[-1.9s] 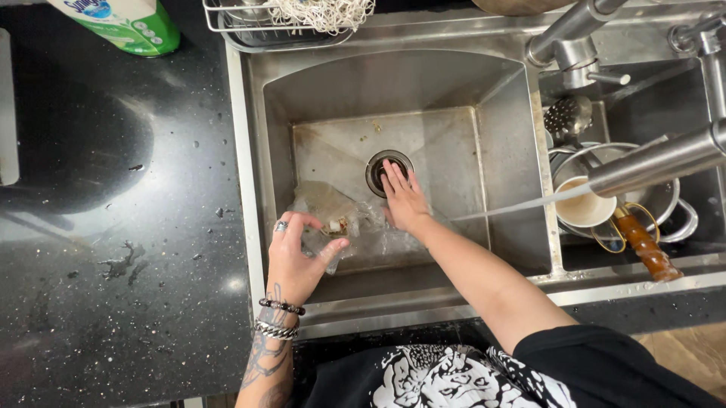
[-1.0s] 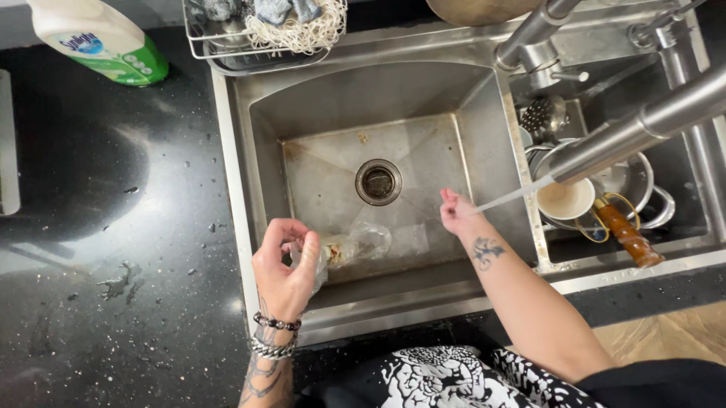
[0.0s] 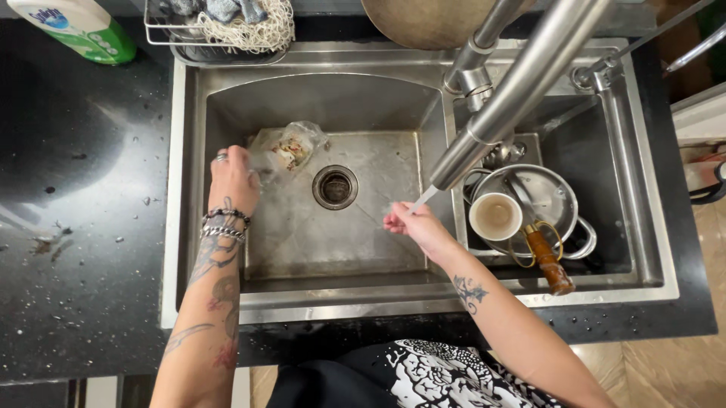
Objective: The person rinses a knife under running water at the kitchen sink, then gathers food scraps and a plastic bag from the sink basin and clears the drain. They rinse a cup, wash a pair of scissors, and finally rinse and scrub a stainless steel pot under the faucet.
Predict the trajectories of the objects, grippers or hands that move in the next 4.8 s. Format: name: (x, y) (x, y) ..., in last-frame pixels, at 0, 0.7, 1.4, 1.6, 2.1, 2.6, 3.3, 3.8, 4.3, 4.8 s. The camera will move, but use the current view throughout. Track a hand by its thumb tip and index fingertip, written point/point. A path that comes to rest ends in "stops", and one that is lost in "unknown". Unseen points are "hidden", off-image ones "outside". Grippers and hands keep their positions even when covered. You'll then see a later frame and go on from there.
clear plastic bag with food scraps: (286, 153) (300, 159) (300, 159) (300, 159) (300, 159) (300, 159) (294, 153) (281, 163) (246, 208) (239, 195)
left hand: (250, 174)/(245, 155) (401, 183)/(411, 183) (408, 177)/(412, 196) (402, 180)/(409, 196) (401, 197)/(396, 199) (404, 194)/(399, 203) (321, 173)/(328, 148) (266, 206)/(268, 197) (237, 208)/(244, 196) (229, 196)/(226, 199)
right hand: (395, 202)/(389, 219) (408, 192)/(393, 198) (397, 203)/(387, 206) (391, 200)/(383, 204) (397, 208)/(383, 207) (413, 206)/(404, 215) (385, 234)/(382, 238) (346, 178)/(349, 158) (343, 178)/(331, 164) (337, 205)/(352, 195)

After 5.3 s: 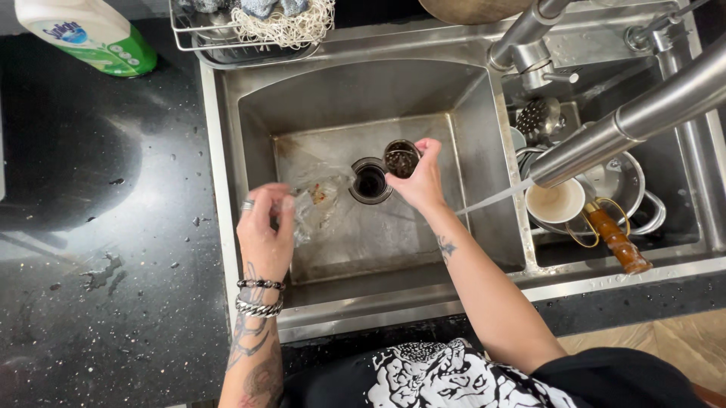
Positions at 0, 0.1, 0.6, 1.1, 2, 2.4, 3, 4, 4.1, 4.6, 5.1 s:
clear plastic bag with food scraps: (315, 202) (315, 206) (300, 233) (297, 262) (312, 255) (317, 252) (319, 230) (360, 227) (361, 231) stops
round metal drain strainer: (402, 160) (387, 167) (316, 225) (312, 258) (381, 181) (371, 181) stops
left hand: (289, 199)/(284, 197) (296, 213)/(290, 213) (316, 281)/(297, 270) (309, 289)/(286, 278) (310, 267)/(288, 261) (313, 258)/(293, 252) (289, 225)/(275, 216) (345, 183)/(355, 184) (351, 190)/(356, 195) (337, 189)/(341, 202) (342, 197)/(336, 197)
right hand: (388, 173)/(420, 145) (376, 184)/(410, 143) (311, 245)/(327, 206) (304, 281)/(312, 250) (380, 199)/(388, 159) (367, 211)/(386, 173) (359, 217)/(369, 216) (358, 193)/(350, 186) (357, 197)/(363, 186) (347, 199)/(346, 201) (344, 218)/(348, 218)

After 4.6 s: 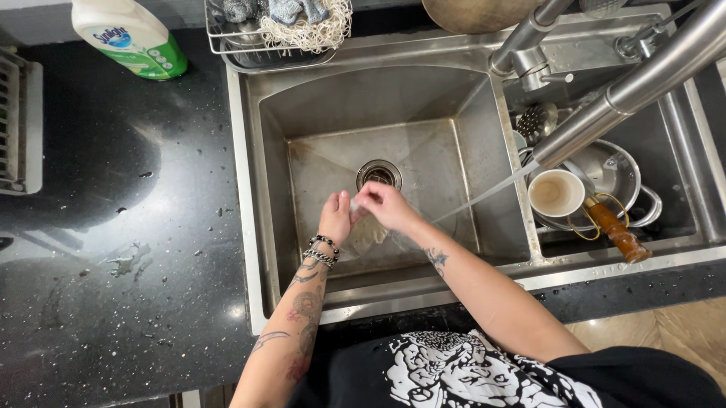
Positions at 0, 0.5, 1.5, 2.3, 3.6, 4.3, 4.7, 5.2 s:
clear plastic bag with food scraps: (368, 231) (367, 231) (366, 231) (367, 227) (326, 155) stops
tall white cup: (556, 193) (556, 193) (556, 193) (556, 193) (556, 193) (556, 193) (543, 191) (575, 176)
left hand: (347, 189)/(351, 202) (352, 196)/(346, 196) (357, 212)/(351, 216) (356, 205)/(351, 211) (376, 191)/(362, 185) (451, 162)/(463, 172) (464, 158)/(461, 182) (445, 185)/(447, 190)
right hand: (357, 197)/(356, 200) (354, 216)/(357, 217) (362, 207)/(376, 219) (369, 208)/(373, 216) (399, 174)/(394, 178) (453, 189)/(446, 191) (536, 207)/(527, 163) (552, 200)/(565, 140)

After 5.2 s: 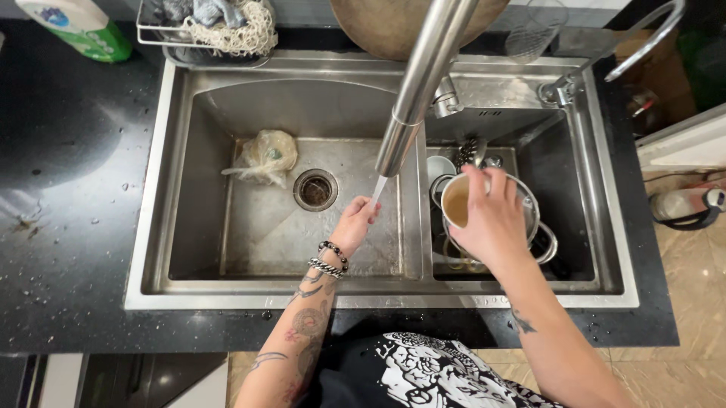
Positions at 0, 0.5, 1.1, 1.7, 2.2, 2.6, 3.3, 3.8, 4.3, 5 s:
tall white cup: (463, 202) (352, 197) (354, 209) (364, 213) (367, 204) (374, 216) (360, 205) (354, 212) (346, 208) (356, 210)
left hand: (376, 201)/(378, 207) (309, 197)/(314, 204) (320, 214)/(318, 216) (333, 204)/(351, 220) (363, 194)/(336, 179) (380, 198)/(361, 181) (312, 188)/(340, 177) (342, 194)/(362, 199) (342, 194)/(348, 192) (359, 204)/(362, 199)
right hand: (457, 226)/(466, 168) (351, 223)/(368, 162) (348, 237)/(366, 185) (355, 225)/(376, 182) (407, 199)/(388, 196) (406, 210)/(377, 213) (400, 203)/(374, 202) (366, 242)/(363, 232) (365, 207)/(354, 210) (386, 200)/(371, 202)

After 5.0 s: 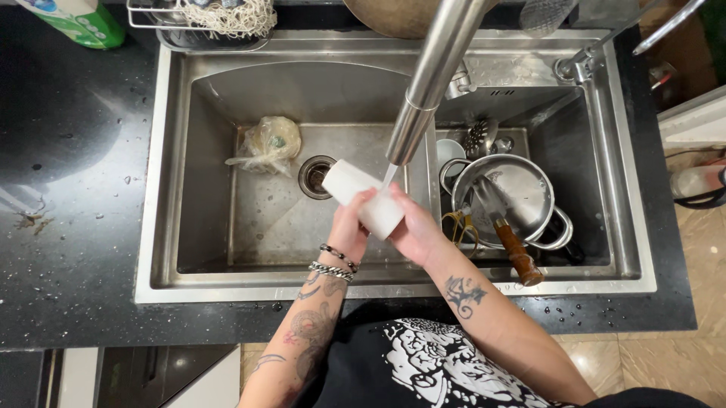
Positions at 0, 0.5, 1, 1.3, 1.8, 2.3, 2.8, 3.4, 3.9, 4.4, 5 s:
tall white cup: (363, 197) (373, 195) (372, 197) (369, 202) (374, 205) (374, 194) (375, 193) (384, 157) (370, 188) (402, 212) (361, 195)
left hand: (366, 190)/(368, 185) (329, 199)/(328, 199) (333, 204)/(322, 200) (322, 207)/(318, 205) (319, 211)/(321, 209) (304, 209)/(306, 208) (293, 213)/(295, 211) (305, 204)/(310, 205) (341, 195)/(352, 200) (371, 188)/(407, 188) (336, 192)/(346, 194)
right hand: (394, 186)/(378, 188) (369, 222)/(374, 217) (372, 230)/(378, 226) (369, 232)/(375, 224) (369, 234)/(377, 227) (367, 224)/(375, 218) (404, 182)/(403, 181) (416, 170)/(404, 169) (379, 215)/(382, 208) (414, 238)/(405, 230) (356, 214)/(379, 170)

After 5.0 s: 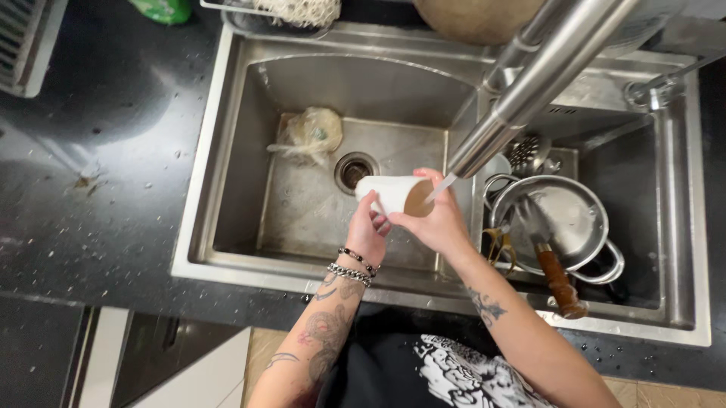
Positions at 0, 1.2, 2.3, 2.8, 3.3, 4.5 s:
tall white cup: (395, 196) (406, 209) (430, 182) (425, 178) (437, 199) (415, 191)
left hand: (369, 190)/(378, 193) (299, 199)/(309, 191) (306, 202)/(316, 194) (320, 198)/(329, 191) (367, 196)/(378, 185) (417, 213)/(397, 174)
right hand: (390, 216)/(419, 174) (396, 238)/(419, 186) (423, 199)/(459, 162) (466, 172)/(431, 176) (459, 185)/(409, 191) (455, 193)/(413, 184)

